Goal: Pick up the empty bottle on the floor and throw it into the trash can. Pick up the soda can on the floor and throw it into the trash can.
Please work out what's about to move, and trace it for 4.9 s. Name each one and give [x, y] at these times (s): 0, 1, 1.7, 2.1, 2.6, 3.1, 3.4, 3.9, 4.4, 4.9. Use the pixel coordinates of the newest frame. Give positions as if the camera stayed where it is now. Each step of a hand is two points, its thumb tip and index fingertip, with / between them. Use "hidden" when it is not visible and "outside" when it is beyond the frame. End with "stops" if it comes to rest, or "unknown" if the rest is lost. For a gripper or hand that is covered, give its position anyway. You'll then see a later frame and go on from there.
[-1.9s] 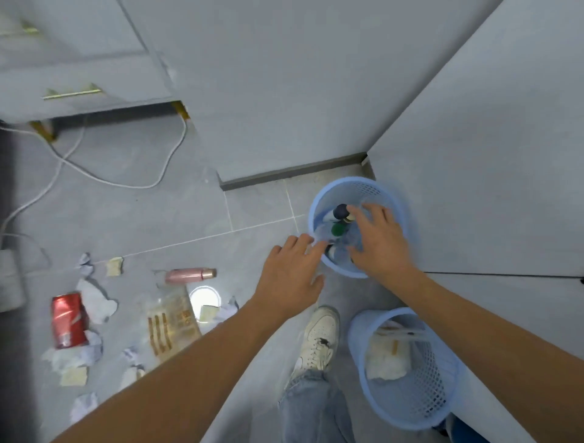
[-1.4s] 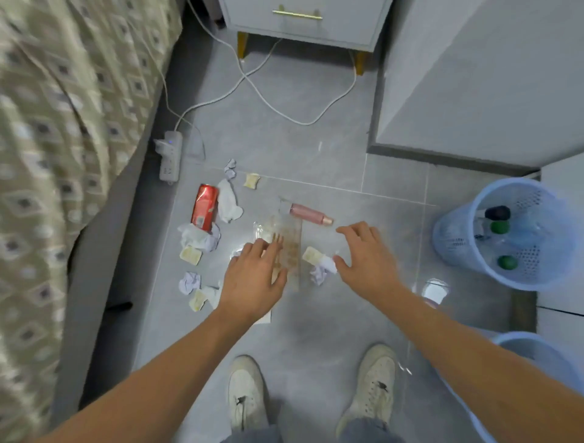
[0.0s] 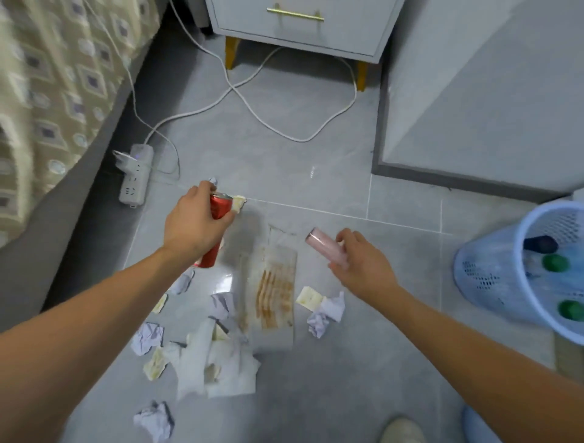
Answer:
red soda can: [214, 228] outside [554, 236] stops
small pink bottle: [328, 248] outside hidden hidden hidden hidden hidden hidden hidden hidden
large white tissue: [205, 358] [205, 358] [205, 358] [205, 358] [205, 358] [212, 357] [217, 368] [219, 396] outside outside
crumpled lilac paper ball: [324, 316] [324, 316] [324, 316] [324, 316] [324, 316] [324, 321] [323, 321] [328, 324] [577, 437] outside
left hand: [236, 212]/[214, 194] outside outside [353, 303]/[350, 268] [212, 363]/[208, 340] [226, 385]/[231, 352] [224, 377]/[233, 360] [224, 370]/[233, 377] [517, 413]/[543, 441] outside
right hand: [330, 265]/[339, 244] outside outside [473, 367]/[475, 337] [322, 359]/[329, 329] [313, 339]/[323, 325] [319, 338]/[326, 332] [323, 343]/[329, 333] outside outside

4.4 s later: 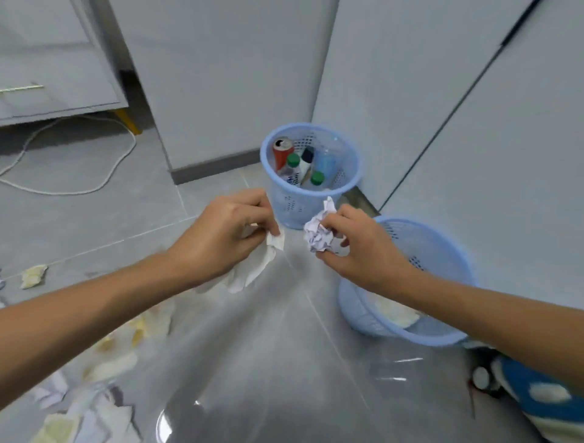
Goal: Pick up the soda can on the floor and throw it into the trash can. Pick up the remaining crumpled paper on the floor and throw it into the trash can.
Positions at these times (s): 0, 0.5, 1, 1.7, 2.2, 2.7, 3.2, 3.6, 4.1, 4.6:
large white tissue: [251, 263] [413, 283] [411, 288] hidden hidden hidden hidden hidden hidden hidden
crumpled lilac paper ball: [319, 232] [447, 274] [422, 318] stops
clear wrapper with brown stripes: hidden hidden hidden [118, 298] [146, 287] [120, 293] [132, 313] [134, 306] [135, 314] [213, 252]
clear wrapper with yellow stains: [128, 336] [128, 336] [128, 336] [128, 336] [118, 326] [136, 319] [138, 323] [140, 323] [142, 319] [216, 256]
left hand: [260, 234]/[273, 235] [423, 257]/[434, 260] [359, 264]/[366, 253] [21, 413]/[25, 397] [86, 337]/[69, 319] [86, 301]/[79, 302] [99, 324]/[86, 302] [97, 312]/[92, 305] [72, 309]/[100, 301] [186, 247]/[191, 229]
right hand: [316, 252]/[322, 237] [437, 293]/[449, 278] [419, 250]/[412, 238] [109, 339]/[93, 328] [161, 278]/[145, 255] [119, 275]/[111, 277] [160, 306]/[151, 291] [168, 297]/[166, 288] [160, 281]/[154, 287] [243, 240]/[240, 227]

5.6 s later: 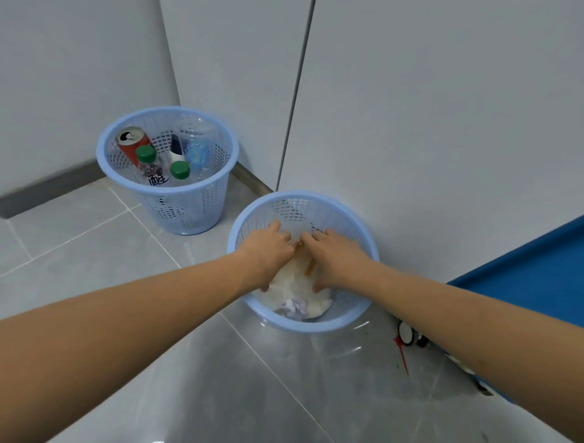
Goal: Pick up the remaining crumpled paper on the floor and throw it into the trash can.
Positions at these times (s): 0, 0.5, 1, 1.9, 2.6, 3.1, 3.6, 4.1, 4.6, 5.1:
clear wrapper with brown stripes: [298, 265] [297, 268] [284, 270] stops
clear wrapper with yellow stains: [297, 271] [296, 275] [232, 312] [232, 312] [232, 312] [232, 312] [232, 312] hidden hidden hidden
yellowish square packet: [29, 408] [29, 408] [29, 408] [16, 424] outside outside [294, 248] [295, 309] stops
small folded white tissue: outside outside outside outside outside outside [297, 218] [287, 275] stops
crumpled lilac paper scrap: outside outside outside outside outside outside [240, 219] [254, 273] stops
left hand: [265, 286]/[293, 241] [268, 301]/[287, 263] [261, 234]/[273, 207] outside outside outside [254, 227]/[253, 214] [170, 253]/[170, 235] outside outside
right hand: [315, 292]/[309, 250] [312, 297]/[305, 263] [274, 224]/[275, 214] [8, 441]/outside outside outside [305, 244]/[307, 227] [239, 238]/[224, 228] outside outside

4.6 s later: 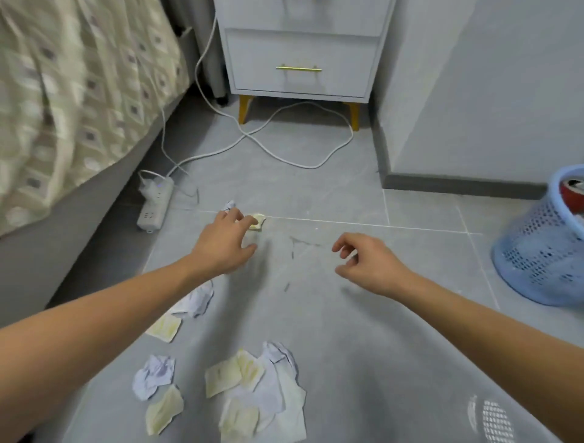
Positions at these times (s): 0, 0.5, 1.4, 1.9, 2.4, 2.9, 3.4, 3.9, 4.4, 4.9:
long white tissue: [219, 252] [219, 252] [215, 259] [313, 225] outside outside hidden hidden hidden hidden
small crumpled yellowish packet: [256, 221] [256, 221] [251, 224] [361, 220] outside outside hidden hidden hidden hidden
tiny crumpled paper ball: [229, 206] [229, 206] [229, 257] hidden hidden hidden hidden hidden hidden hidden
white tissue and lilac paper wad: [193, 300] [193, 300] [193, 300] [193, 300] [193, 300] [193, 300] [193, 300] [193, 300] [166, 291] [211, 304]
crumpled lilac paper ball: [153, 375] [153, 375] [153, 375] [153, 375] [153, 375] [153, 375] [153, 375] [153, 375] [153, 375] [158, 352]
left hand: [255, 247]/[253, 225] [225, 245]/[220, 213] [215, 262]/[215, 258] [311, 226]/[313, 222] outside outside [426, 262]/[417, 246] [162, 313]/[159, 291] [165, 402]/[175, 329] [163, 362]/[164, 354]
right hand: [339, 270]/[334, 255] [264, 253]/[259, 234] [259, 226]/[249, 225] [373, 218]/[354, 215] outside outside [473, 277]/[470, 271] [223, 299]/[213, 278] [192, 319]/[151, 292] [217, 304]/[212, 298]

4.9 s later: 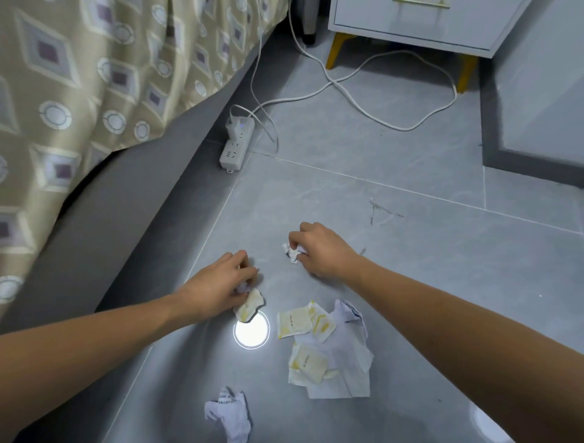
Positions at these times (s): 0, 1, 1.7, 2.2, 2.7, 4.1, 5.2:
white tissue and lilac paper wad: [294, 251] outside outside hidden hidden hidden hidden
crumpled lilac paper ball: [243, 284] outside outside hidden hidden hidden hidden
crumpled printed paper: [229, 416] [229, 416] [229, 416] [229, 416] [229, 416] [287, 289] outside
creased yellowish packet: [249, 305] [249, 305] [249, 305] [249, 305] [249, 305] [331, 281] outside
pair of yellowish packets: [306, 322] [306, 322] [306, 322] [306, 322] [306, 322] [335, 283] outside
left hand: [247, 294]/[248, 287] outside outside [491, 249]/[475, 217] [254, 366]/[246, 316] [285, 296]/[289, 293] outside
right hand: [298, 253]/[294, 246] outside outside [566, 259]/[569, 240] [301, 340]/[290, 302] [357, 286]/[342, 279] outside

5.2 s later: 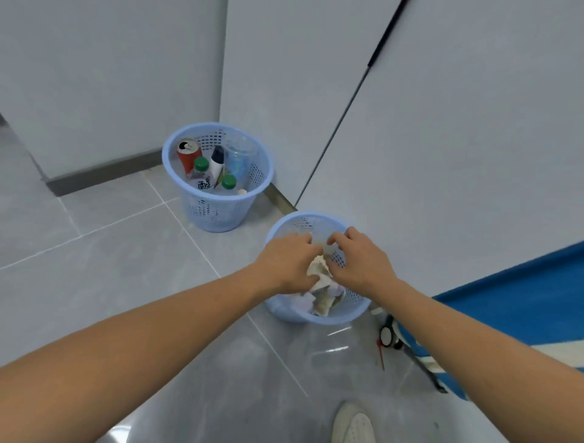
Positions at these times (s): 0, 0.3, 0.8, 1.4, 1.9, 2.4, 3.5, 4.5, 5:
lilac paper sheet: outside outside outside outside outside outside outside [309, 265] [316, 286]
flat white tissue: outside outside outside outside outside [29, 424] [19, 420] [327, 260] [338, 276]
left hand: [321, 274]/[319, 258] [203, 284]/[203, 278] outside outside outside outside outside [304, 272]/[316, 261] [313, 230]/[305, 207]
right hand: [326, 259]/[329, 243] [226, 255]/[224, 243] outside outside [42, 429]/[41, 431] [58, 419]/[35, 394] [27, 413]/[16, 413] [331, 268]/[329, 256] [310, 225]/[311, 210]

